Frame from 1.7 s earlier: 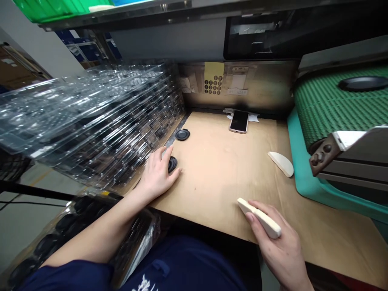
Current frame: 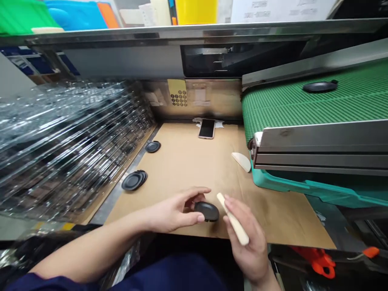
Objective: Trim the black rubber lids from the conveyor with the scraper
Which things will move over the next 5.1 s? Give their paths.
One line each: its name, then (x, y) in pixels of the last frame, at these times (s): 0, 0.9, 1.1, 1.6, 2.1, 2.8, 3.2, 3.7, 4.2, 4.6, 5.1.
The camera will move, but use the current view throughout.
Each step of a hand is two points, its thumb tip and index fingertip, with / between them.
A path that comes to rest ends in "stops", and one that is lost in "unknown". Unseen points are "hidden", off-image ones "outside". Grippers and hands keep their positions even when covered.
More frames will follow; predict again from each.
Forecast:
cream half-round scraper: (233, 220) (177, 242) (183, 232) (165, 251) (167, 267) (181, 230) (177, 235) (181, 247) (183, 245) (176, 252) (191, 234)
black oval rubber lid: (206, 212) (180, 212) (181, 212) (178, 212) (178, 214) (179, 217) (178, 214) (177, 213) (180, 215) (180, 214) (183, 219)
left hand: (203, 218)/(212, 192) (177, 197)/(196, 191) (178, 196)/(196, 191) (177, 194)/(188, 201) (167, 186)/(190, 203) (168, 188)/(191, 208) (167, 189)/(187, 204) (175, 194)/(187, 197) (178, 194)/(195, 198) (176, 191)/(193, 201) (182, 198)/(200, 198)
right hand: (229, 221)/(224, 203) (186, 252)/(172, 225) (188, 249)/(173, 223) (173, 255)/(161, 231) (166, 268)/(160, 249) (183, 234)/(169, 213) (175, 239)/(167, 217) (185, 241)/(177, 220) (187, 240)/(177, 220) (177, 253)/(167, 231) (196, 234)/(183, 215)

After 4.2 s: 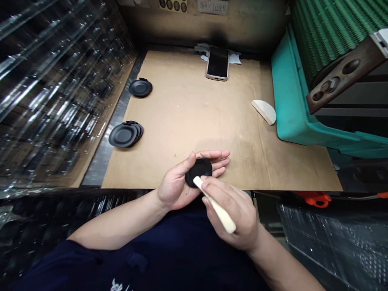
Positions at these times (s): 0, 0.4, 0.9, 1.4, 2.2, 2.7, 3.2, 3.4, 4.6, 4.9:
cream half-round scraper: (215, 205) (210, 213) (220, 193) (221, 198) (220, 189) (234, 199) (217, 203) (214, 195) (229, 186) (220, 206)
left hand: (195, 150)/(219, 154) (192, 147)/(218, 158) (199, 155)/(223, 154) (201, 156)/(226, 155) (200, 156)/(225, 154) (183, 145)/(224, 152) (185, 147)/(220, 165) (184, 147)/(222, 170) (200, 157)/(225, 158) (197, 154)/(223, 155)
right hand: (213, 197)/(206, 181) (206, 211)/(196, 195) (225, 191)/(208, 174) (223, 196)/(206, 180) (220, 188)/(210, 170) (225, 198)/(222, 179) (215, 201)/(203, 183) (214, 197)/(202, 180) (227, 185)/(218, 165) (217, 202)/(206, 184)

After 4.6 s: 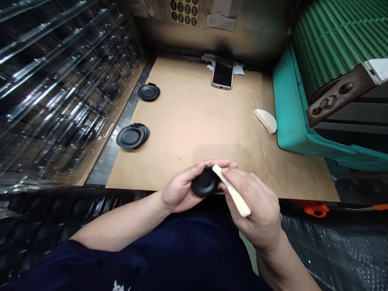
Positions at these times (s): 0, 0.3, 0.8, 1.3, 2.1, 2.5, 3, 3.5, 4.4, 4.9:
cream half-round scraper: (232, 191) (223, 211) (214, 217) (228, 224) (233, 201) (232, 200) (236, 198) (239, 198) (264, 197) (258, 175)
left hand: (204, 162)/(228, 163) (202, 158)/(227, 160) (201, 155)/(225, 162) (201, 156)/(224, 160) (206, 161)/(231, 166) (206, 163)/(232, 168) (208, 164)/(233, 168) (208, 163)/(236, 169) (204, 159)/(234, 167) (204, 157)/(229, 173)
right hand: (230, 190)/(223, 170) (220, 206)/(210, 189) (209, 217)/(200, 201) (218, 220)/(210, 202) (232, 199)/(224, 182) (228, 198)/(220, 180) (229, 197)/(223, 177) (231, 196)/(227, 178) (247, 191)/(255, 174) (246, 174)/(251, 162)

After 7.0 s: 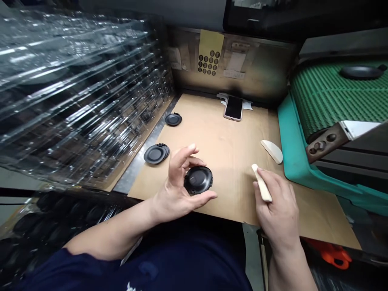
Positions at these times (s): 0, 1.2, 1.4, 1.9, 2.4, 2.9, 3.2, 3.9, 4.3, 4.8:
cream half-round scraper: (262, 184) (250, 183) (250, 183) (250, 183) (270, 194) (268, 192) (265, 191) (267, 192) (247, 207) (227, 199)
black oval rubber lid: (198, 180) (194, 168) (185, 122) (176, 117) hidden hidden hidden (172, 120) stops
black oval rubber lid: (361, 72) (361, 72) (361, 72) (361, 72) (361, 72) (359, 68) (322, 75) (222, 196) (215, 191) (217, 195)
left hand: (213, 199)/(193, 149) (203, 174)/(208, 159) (193, 128)/(193, 110) (186, 118)/(183, 103) (297, 85)/(298, 64) (367, 76)/(371, 50) (322, 89)/(326, 68) (224, 178)/(236, 185) (208, 169)/(233, 174) (217, 180)/(237, 177)
right hand: (256, 187)/(257, 170) (255, 189)/(251, 172) (255, 190)/(250, 174) (256, 192)/(251, 174) (267, 195)/(267, 182) (266, 196)/(265, 184) (264, 195)/(264, 185) (261, 191)/(267, 185) (241, 207)/(243, 197) (227, 203)/(223, 192)

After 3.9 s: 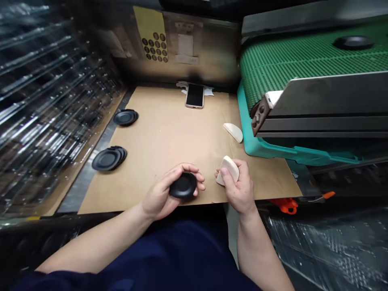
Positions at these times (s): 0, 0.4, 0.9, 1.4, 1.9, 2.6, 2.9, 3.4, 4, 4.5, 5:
cream half-round scraper: (228, 170) (208, 189) (188, 186) (191, 190) (177, 192) (180, 188) (178, 187) (186, 194) (196, 178) (189, 194) (180, 198)
black oval rubber lid: (183, 185) (176, 182) (179, 185) (177, 185) (175, 183) (176, 184) (176, 183) (172, 180) (180, 185) (175, 182) (174, 180)
left hand: (182, 167)/(195, 171) (166, 162)/(190, 161) (175, 171)/(195, 163) (172, 173)/(191, 166) (163, 160)/(186, 173) (162, 159)/(188, 172) (162, 159)/(188, 171) (171, 165)/(182, 166) (179, 169)/(195, 165) (172, 165)/(188, 167) (171, 164)/(186, 166)
right hand: (222, 170)/(228, 164) (203, 190)/(203, 181) (189, 190)/(183, 181) (187, 191)/(186, 188) (177, 194)/(172, 188) (179, 195)/(174, 186) (178, 191)/(174, 184) (186, 195)/(182, 188) (194, 180)/(191, 172) (187, 194)/(185, 189) (180, 199)/(177, 191)

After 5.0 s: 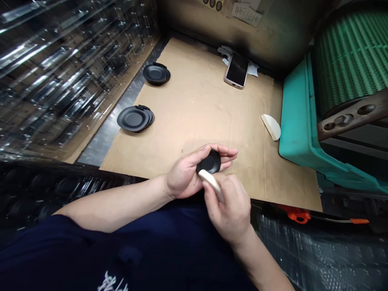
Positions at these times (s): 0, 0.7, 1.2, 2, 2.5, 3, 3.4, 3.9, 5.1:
cream half-round scraper: (211, 184) (207, 175) (216, 170) (199, 186) (203, 178) (225, 176) (225, 176) (227, 168) (244, 176)
black oval rubber lid: (209, 163) (214, 167) (214, 169) (214, 167) (214, 167) (213, 166) (213, 167) (213, 171) (213, 168)
left hand: (211, 145)/(229, 153) (197, 135)/(232, 160) (203, 139)/(235, 163) (200, 136)/(232, 159) (196, 134)/(227, 162) (216, 151)/(230, 155) (214, 146)/(235, 155) (214, 150)/(236, 158) (209, 142)/(238, 156)
right hand: (210, 184)/(209, 176) (209, 177)/(207, 171) (215, 172)/(214, 166) (204, 188)/(200, 180) (208, 183)/(203, 179) (223, 179)/(223, 170) (224, 178)/(221, 171) (233, 173)/(229, 164) (242, 177)/(246, 169)

